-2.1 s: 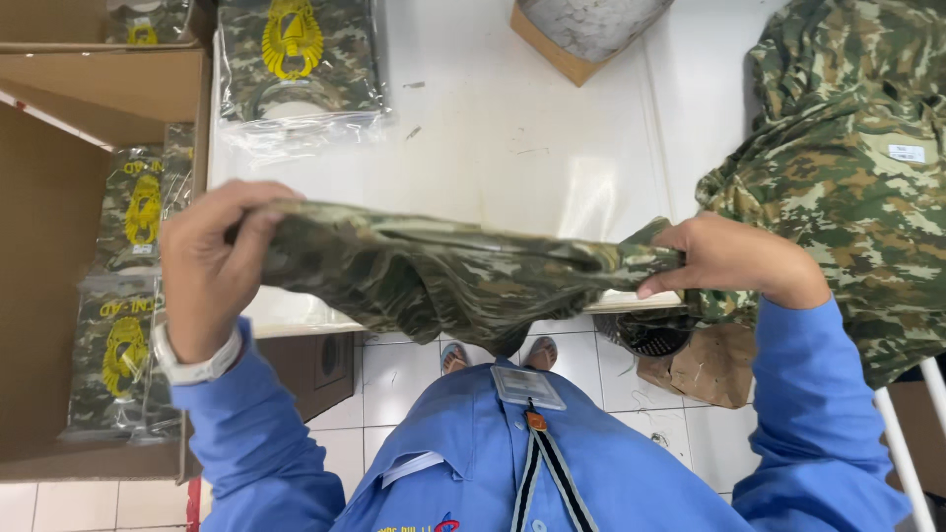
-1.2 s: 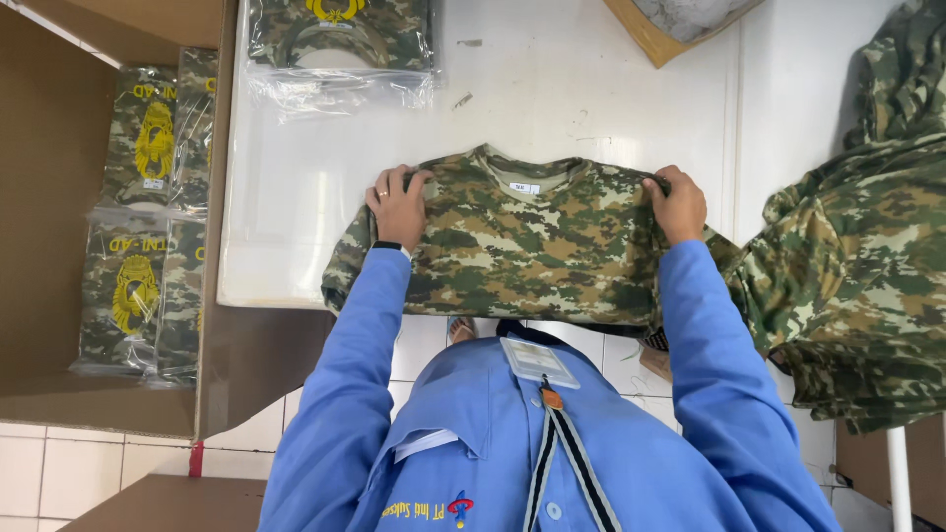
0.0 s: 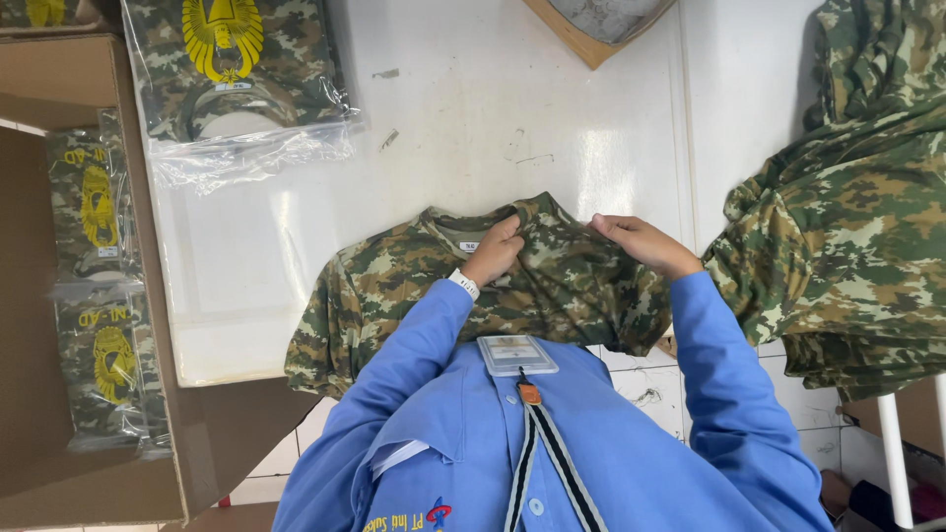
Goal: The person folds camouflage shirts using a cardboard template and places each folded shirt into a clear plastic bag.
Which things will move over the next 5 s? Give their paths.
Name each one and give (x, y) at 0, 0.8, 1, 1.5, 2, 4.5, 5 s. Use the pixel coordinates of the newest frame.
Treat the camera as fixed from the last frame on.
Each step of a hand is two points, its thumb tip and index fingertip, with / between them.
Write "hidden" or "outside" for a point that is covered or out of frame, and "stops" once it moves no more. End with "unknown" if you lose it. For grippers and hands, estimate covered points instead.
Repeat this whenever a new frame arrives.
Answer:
camouflage T-shirt: (510, 300) (512, 303) (510, 300) (507, 287) (506, 292) (574, 384) (493, 260)
left hand: (520, 239)/(540, 209) (547, 252)/(538, 220) (538, 251)/(535, 221) (515, 200)/(503, 185) (536, 241)/(545, 211) unknown
right hand: (591, 211)/(582, 224) (575, 239)/(577, 248) (595, 213)/(582, 238) (588, 193)/(598, 199) (543, 207)/(548, 191) outside (586, 234)/(585, 222)

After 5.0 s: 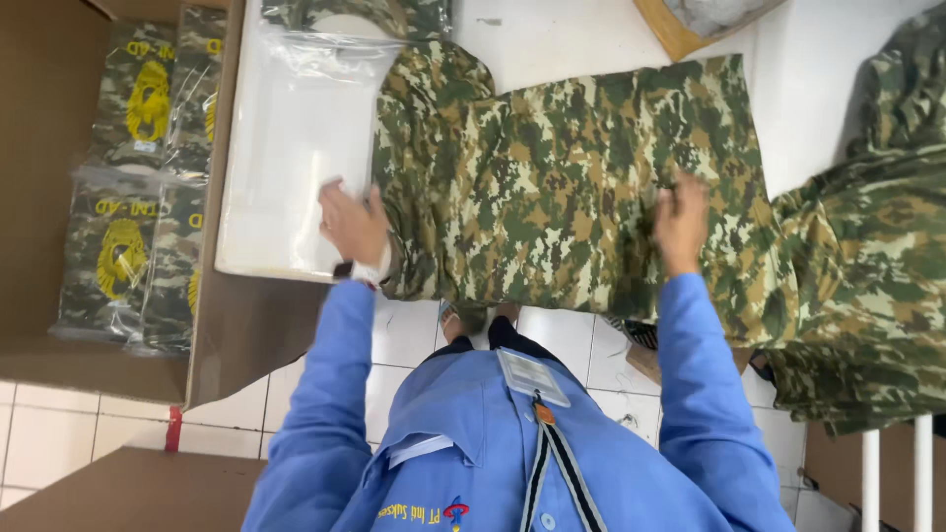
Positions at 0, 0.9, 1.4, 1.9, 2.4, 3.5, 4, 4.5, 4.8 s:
camouflage T-shirt: (569, 199) (537, 215) (568, 201) (576, 192) (547, 180) (562, 184) (561, 174) (627, 190) (627, 190)
left hand: (375, 187)/(340, 176) (405, 149)/(393, 123) (440, 123)/(425, 90) (416, 131)/(408, 99) (441, 244)/(418, 213) (416, 132)/(406, 123) (350, 130)/(346, 134) (391, 230)/(357, 208) (397, 235)/(367, 218)
right hand: (659, 193)/(659, 184) (729, 148)/(742, 156) (779, 139)/(784, 143) (792, 121)/(800, 126) (679, 207)/(715, 189) (674, 247)/(701, 225) (673, 234)/(701, 211) outside outside

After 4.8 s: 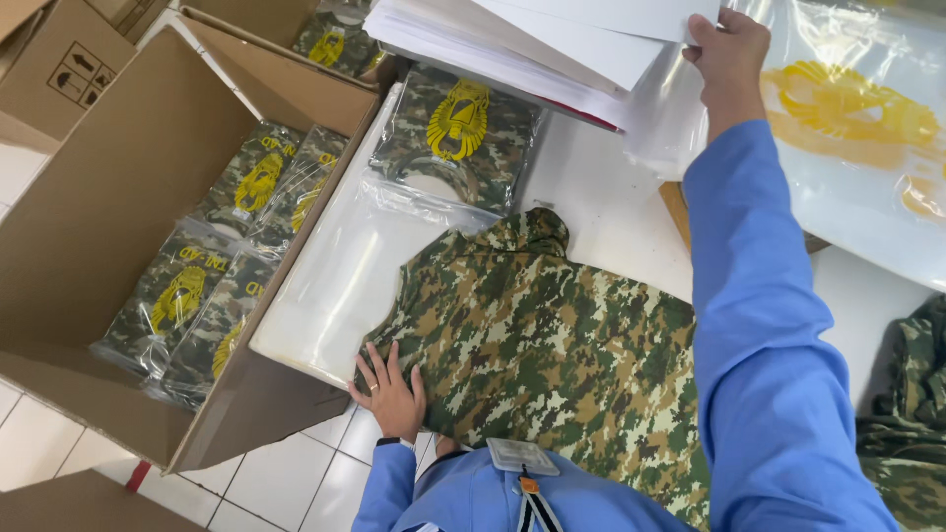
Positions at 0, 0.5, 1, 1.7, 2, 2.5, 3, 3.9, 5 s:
camouflage T-shirt: (569, 347) (569, 347) (569, 347) (569, 347) (569, 347) (569, 347) (628, 370) (615, 400) (575, 392)
white cardboard template sheet: (606, 15) (653, 171) (535, 355) (509, 346) (504, 346) (496, 343) (494, 348) (482, 366) (482, 366)
left hand: (415, 366)/(395, 343) (416, 369)/(393, 345) (363, 365)/(333, 344) (384, 399)/(373, 366) (403, 403)/(394, 369) (415, 397)/(403, 361) (435, 250)/(429, 245) (411, 279)/(427, 279) (404, 271)/(409, 273)
right hand: (693, 18)/(706, 15) (697, 210)/(718, 174) (604, 415)/(608, 405) (596, 400)/(601, 392) (580, 396)/(587, 386) (567, 391)/(587, 389) (619, 362)/(639, 373) (783, 459)/(770, 446) (666, 412)/(674, 391)

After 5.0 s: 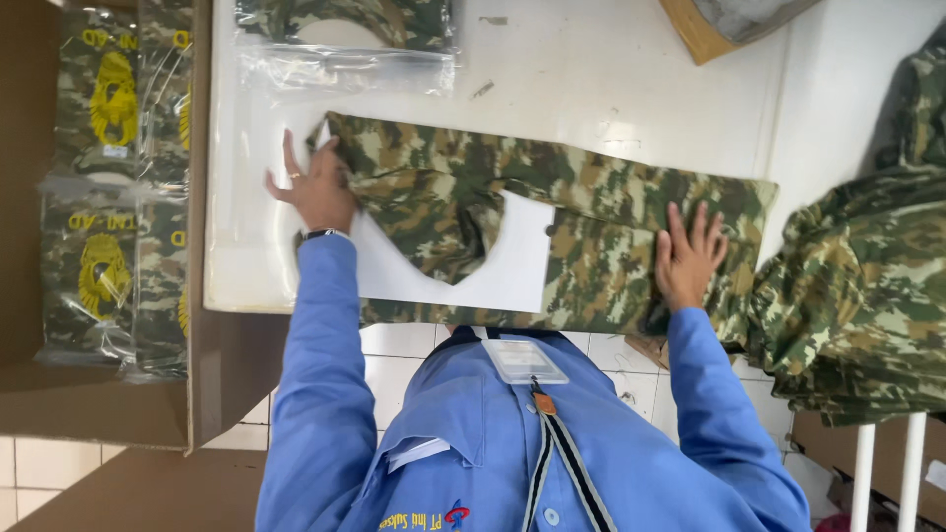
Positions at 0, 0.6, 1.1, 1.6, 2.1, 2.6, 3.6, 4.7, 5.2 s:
camouflage T-shirt: (569, 236) (562, 215) (560, 209) (554, 207) (557, 210) (557, 217) (557, 225) (541, 214) (504, 223)
white cardboard template sheet: (436, 288) (425, 283) (424, 280) (303, 152) stops
left hand: (333, 164)/(340, 165) (306, 149)/(302, 121) (285, 93)/(293, 101) (326, 187)/(312, 155) (331, 192)/(318, 164) (356, 198)/(319, 166) (393, 369)/(374, 354) (392, 163)/(377, 128) (327, 229)/(313, 222)
right hand: (672, 226)/(676, 201) (758, 134)/(769, 147) (761, 135)/(769, 152) (706, 188)/(728, 166) (475, 251)/(422, 228) (451, 280)/(426, 271) (685, 343)/(692, 336) (604, 142)/(615, 124) (413, 149)/(417, 129)

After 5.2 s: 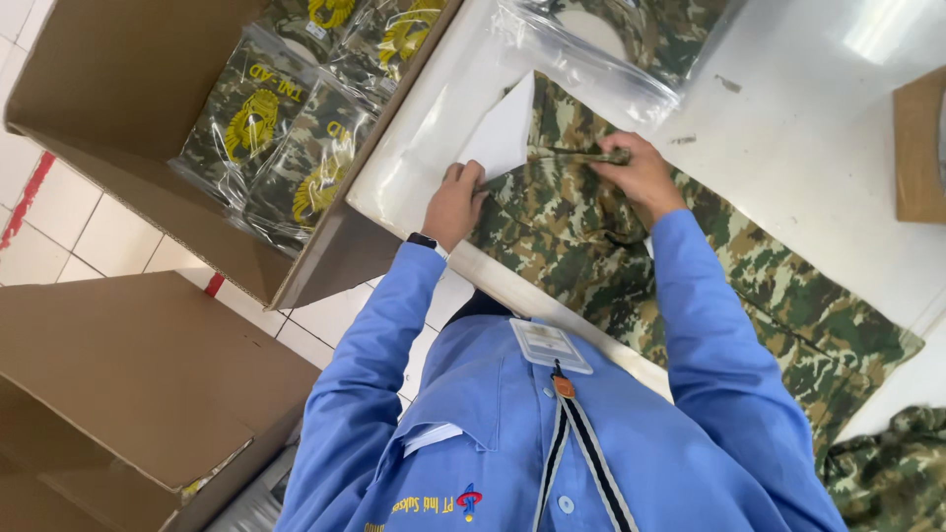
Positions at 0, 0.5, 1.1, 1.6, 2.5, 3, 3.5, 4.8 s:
camouflage T-shirt: (628, 273) (645, 240) (640, 244) (649, 262) (662, 268) (662, 262) (650, 246) (640, 235)
small brown box of plastic clips: (924, 151) (924, 151) (924, 151) (924, 151) outside outside stops
left hand: (483, 195)/(477, 184) (523, 157)/(515, 147) (507, 167)/(510, 165) (505, 177)/(488, 160) (511, 175)/(495, 163) (514, 177)/(500, 167) (506, 175)/(490, 160) (499, 175)/(493, 158)
right hand: (593, 169)/(606, 154) (546, 173)/(538, 154) (526, 164)/(536, 160) (587, 162)/(586, 142) (890, 138)/(897, 140) (904, 128)/(907, 125) (821, 116)/(830, 101) (510, 176)/(501, 159)

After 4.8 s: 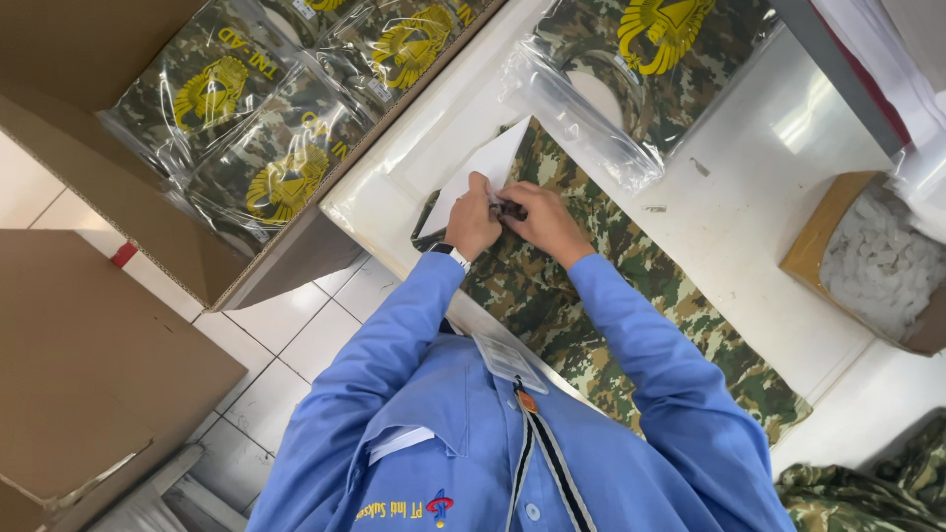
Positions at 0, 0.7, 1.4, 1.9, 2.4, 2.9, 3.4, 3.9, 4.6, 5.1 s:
camouflage T-shirt: (621, 296) (609, 302) (610, 311) (578, 270) (526, 260) (638, 333) (648, 336) (642, 322) (671, 320) (809, 345)
white cardboard template sheet: (491, 160) (491, 160) (491, 160) (491, 160) (480, 150) (710, 243) (719, 252) (722, 239) (755, 239) (742, 396)
small clear plastic clip: (498, 208) (489, 195) (481, 182) (481, 182) hidden hidden hidden hidden hidden hidden
left hand: (492, 211)/(490, 194) (538, 217)/(543, 206) (610, 318)/(626, 296) (560, 297)/(567, 277) (462, 260)/(432, 242) (623, 271)/(605, 245) (667, 269)/(636, 243) (668, 207)/(654, 208) (712, 208)/(715, 188) (686, 320)/(712, 333)
right hand: (506, 217)/(499, 199) (725, 370)/(728, 337) (778, 423)/(779, 423) (635, 259)/(653, 233) (594, 277)/(616, 257) (713, 386)/(728, 379) (801, 313)/(800, 318) (765, 313)/(756, 315) (790, 313)/(798, 304) (814, 457)/(827, 461)

